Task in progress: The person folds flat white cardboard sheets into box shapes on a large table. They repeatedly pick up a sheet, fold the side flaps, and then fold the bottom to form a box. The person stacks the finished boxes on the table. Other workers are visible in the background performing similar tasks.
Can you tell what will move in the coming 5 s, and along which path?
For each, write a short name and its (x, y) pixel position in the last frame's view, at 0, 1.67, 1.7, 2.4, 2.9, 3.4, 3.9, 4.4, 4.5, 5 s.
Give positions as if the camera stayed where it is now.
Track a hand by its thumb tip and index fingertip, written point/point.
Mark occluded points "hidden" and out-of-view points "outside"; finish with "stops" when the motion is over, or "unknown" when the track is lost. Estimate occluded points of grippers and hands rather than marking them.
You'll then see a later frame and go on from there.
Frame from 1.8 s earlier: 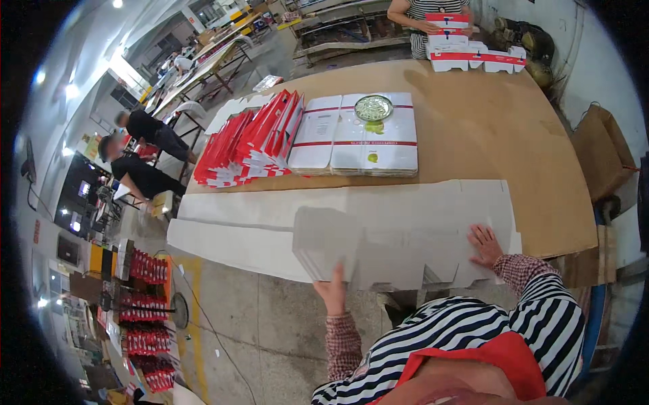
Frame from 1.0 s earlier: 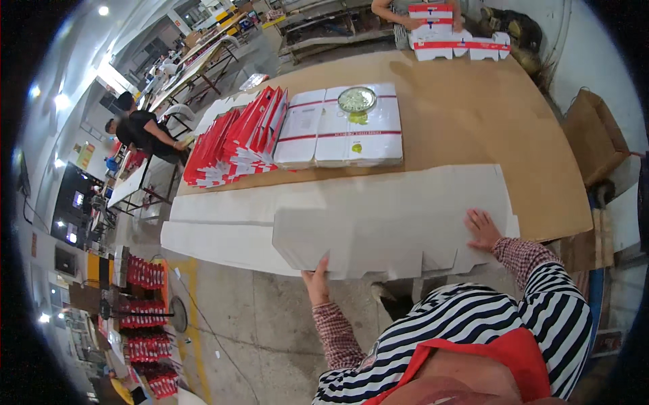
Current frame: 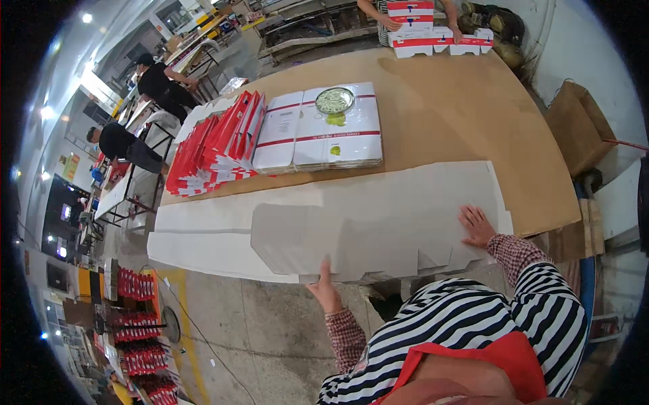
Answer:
stack of flat white cardboard box blanks: (375, 241) (390, 249) (388, 247) (385, 254) (384, 251) (387, 247) (387, 246) (400, 229) (408, 226) (418, 218)
right hand: (462, 242)/(461, 216) (475, 235)/(474, 211) (475, 235)/(474, 211) (490, 238)/(485, 215) (492, 234)/(488, 211) (491, 233)/(490, 208) (491, 231)/(491, 208) (489, 215)/(491, 194) (487, 209)/(490, 191) (482, 200)/(486, 184)

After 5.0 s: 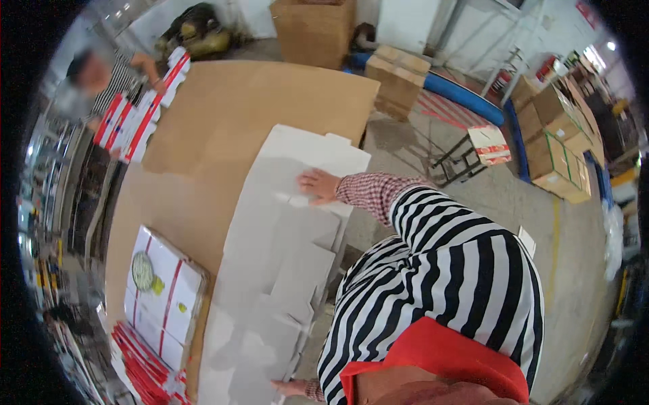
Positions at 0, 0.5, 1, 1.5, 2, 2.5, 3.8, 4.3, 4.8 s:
stack of flat white cardboard box blanks: (289, 283) (278, 261) (277, 258) (276, 256) (275, 256) (275, 255) (304, 327) (306, 324) (307, 323)
right hand: (312, 204)/(301, 189) (296, 203)/(289, 185) (296, 200)/(286, 179) (296, 200)/(286, 179) (296, 199)/(286, 180) (298, 197)/(287, 179) (349, 206)/(326, 189) (350, 201)/(329, 181) (353, 198)/(335, 177)

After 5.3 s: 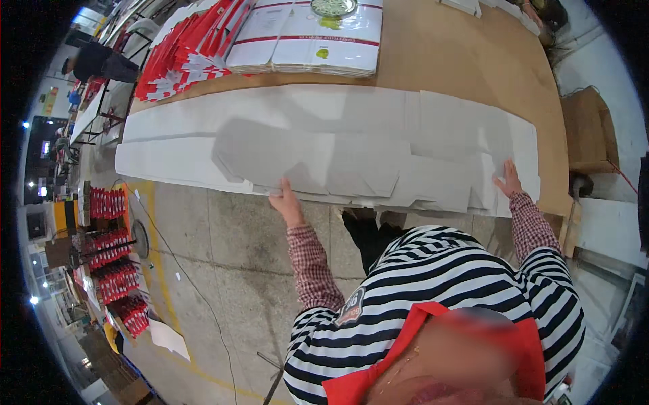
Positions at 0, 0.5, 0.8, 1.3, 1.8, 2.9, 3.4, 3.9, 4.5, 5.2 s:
stack of flat white cardboard box blanks: (377, 170) (381, 170) (380, 170) (383, 172) (387, 165) (386, 171) (365, 181) (398, 181) (409, 190) (356, 193)
left hand: (288, 181)/(283, 180) (288, 175)/(284, 175) (285, 177)/(285, 173) (286, 176)/(288, 171) (296, 168)/(299, 168) (282, 179)/(285, 179) (286, 196)/(292, 191) (312, 194)/(324, 192) (367, 198)/(372, 201) (315, 214)/(294, 203)
right hand: (495, 180)/(507, 160) (500, 178)/(513, 160) (501, 176)/(515, 159) (502, 176)/(516, 162) (509, 171)/(522, 158) (510, 175)/(524, 162) (511, 171)/(521, 161) (514, 166)/(514, 159) (362, 147)/(359, 131) (324, 153)/(323, 142)

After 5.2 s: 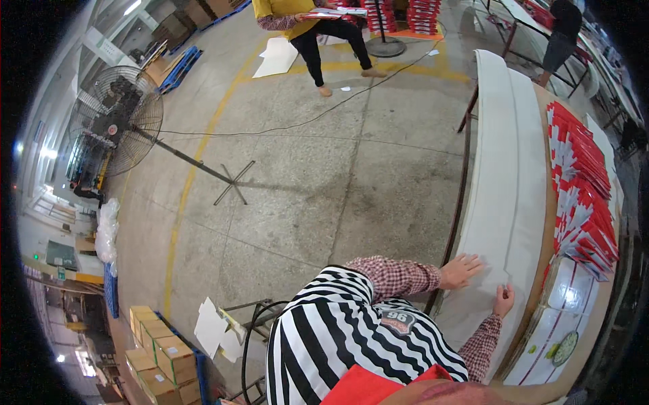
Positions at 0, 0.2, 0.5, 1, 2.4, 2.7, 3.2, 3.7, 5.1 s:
left hand: (468, 284)/(481, 268) (463, 283)/(478, 266) (463, 283)/(479, 266) (459, 284)/(476, 267) (474, 253)/(488, 240) (475, 259)/(490, 250) (475, 254)/(490, 245) (475, 252)/(491, 243) (477, 253)/(494, 252)
right hand: (501, 286)/(508, 285) (503, 286)/(505, 288) (502, 287)/(500, 297) (498, 284)/(494, 292) (508, 265)/(505, 271) (506, 274)/(504, 279) (500, 272)/(505, 280) (504, 272)/(505, 276) (504, 274)/(510, 283)

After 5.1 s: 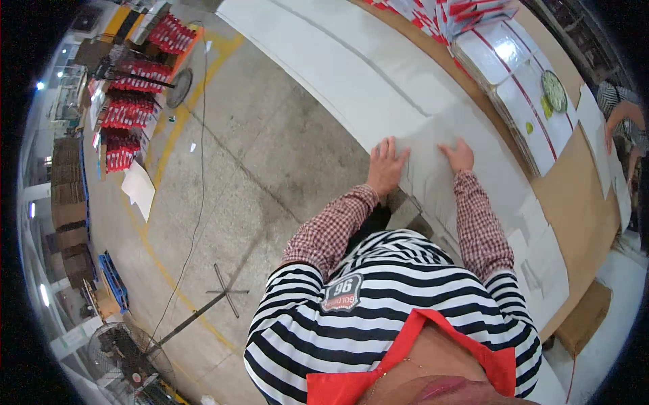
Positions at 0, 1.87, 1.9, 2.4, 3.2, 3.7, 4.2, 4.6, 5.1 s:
stack of flat white cardboard box blanks: (441, 197) (446, 200) (446, 201) (449, 203) (506, 179) (506, 179) (558, 163) (558, 169) (528, 165)
left hand: (397, 163)/(407, 145) (414, 189)/(411, 160) (414, 188)/(411, 160) (419, 179)/(413, 152) (430, 155)/(427, 136) (564, 132)/(565, 112) (580, 108)/(575, 104) (584, 124)/(578, 119) (548, 97)/(545, 94)
right hand: (441, 143)/(455, 139) (445, 157)/(451, 148) (445, 157)/(451, 148) (444, 154)/(457, 154) (467, 134)/(476, 125) (547, 210)/(537, 201) (574, 207)/(569, 188) (570, 211)/(567, 191) (548, 202)/(540, 184)

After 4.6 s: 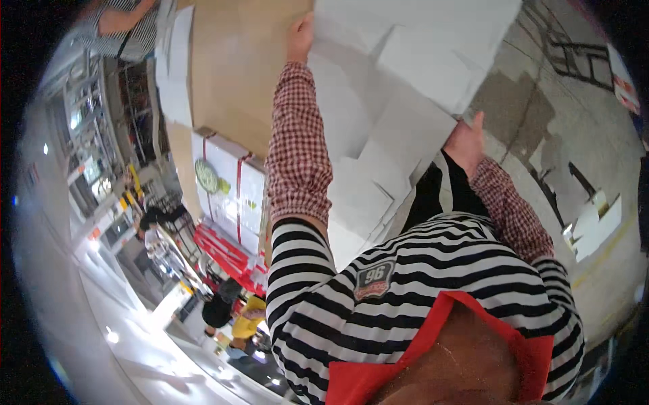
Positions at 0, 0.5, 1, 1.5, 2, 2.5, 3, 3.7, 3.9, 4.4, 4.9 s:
stack of flat white cardboard box blanks: (396, 116) (387, 156) (384, 160) (383, 176) (382, 196) (369, 190) (383, 189) (375, 197) (374, 199) (356, 243) (350, 266)
left hand: (310, 17)/(310, 19) (287, 129)/(285, 126) (304, 130)/(301, 126) (302, 101)/(301, 100) (293, 170)/(292, 168) (287, 187)/(284, 183) (330, 227)/(324, 220) (322, 216)/(320, 209) (317, 244)/(317, 241) (314, 271)/(315, 268) (317, 268)/(315, 262)
right hand: (480, 110)/(441, 104) (437, 166)/(408, 166) (431, 166)/(406, 163) (460, 150)/(429, 143) (441, 183)/(415, 181) (435, 192)/(415, 188) unknown

